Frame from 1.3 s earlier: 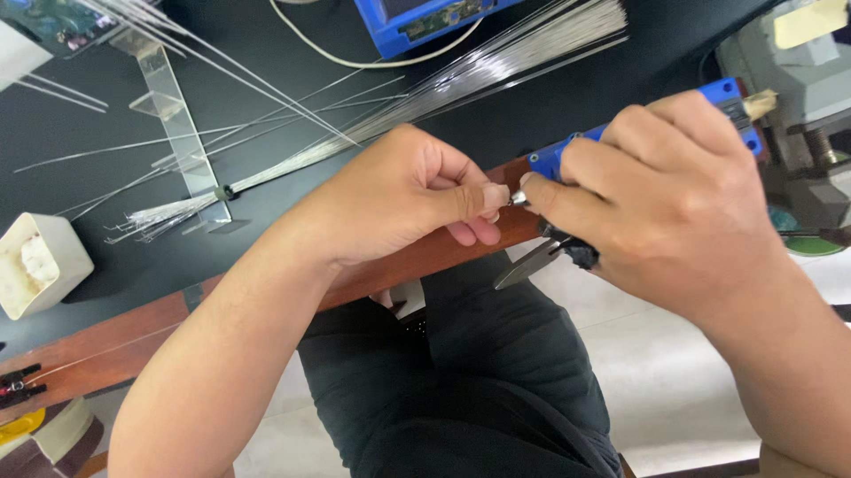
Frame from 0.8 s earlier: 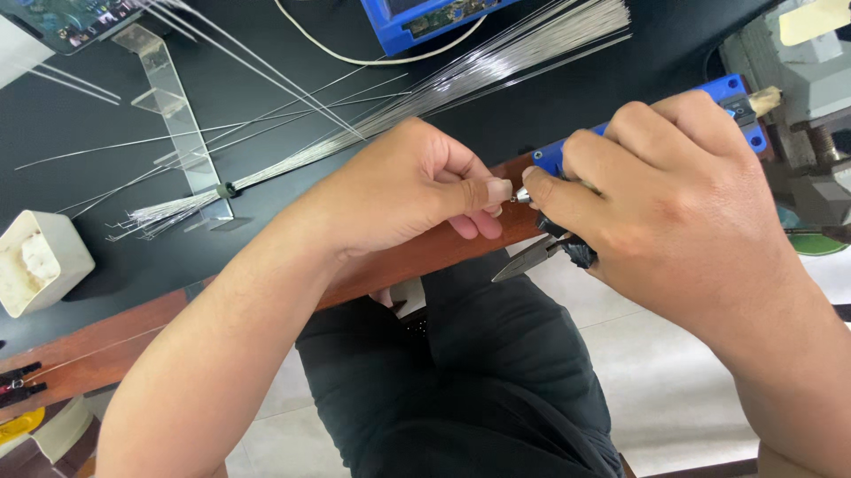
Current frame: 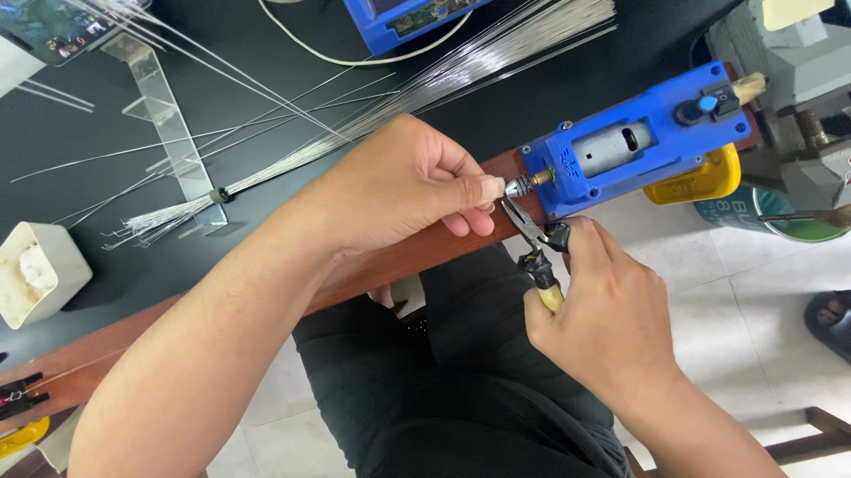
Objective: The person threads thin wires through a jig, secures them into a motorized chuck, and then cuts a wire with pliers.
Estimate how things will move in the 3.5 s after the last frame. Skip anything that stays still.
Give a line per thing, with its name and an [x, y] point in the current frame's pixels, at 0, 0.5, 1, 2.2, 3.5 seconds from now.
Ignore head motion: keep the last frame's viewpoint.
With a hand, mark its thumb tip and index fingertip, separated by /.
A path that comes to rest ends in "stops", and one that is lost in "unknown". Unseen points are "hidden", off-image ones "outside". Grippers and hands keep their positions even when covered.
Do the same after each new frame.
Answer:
pliers with black and yellow handles: [539, 247] [544, 247] [518, 260] [553, 247] [231, 358]
left hand: [506, 185]/[499, 214] [505, 188]/[499, 217] [551, 195]/[523, 178] [539, 185]/[526, 156] [2, 286]/[1, 254]
right hand: [552, 292]/[572, 254] [569, 284]/[577, 254] [526, 305]/[548, 268] [583, 295]/[592, 262] [244, 363]/[246, 348]

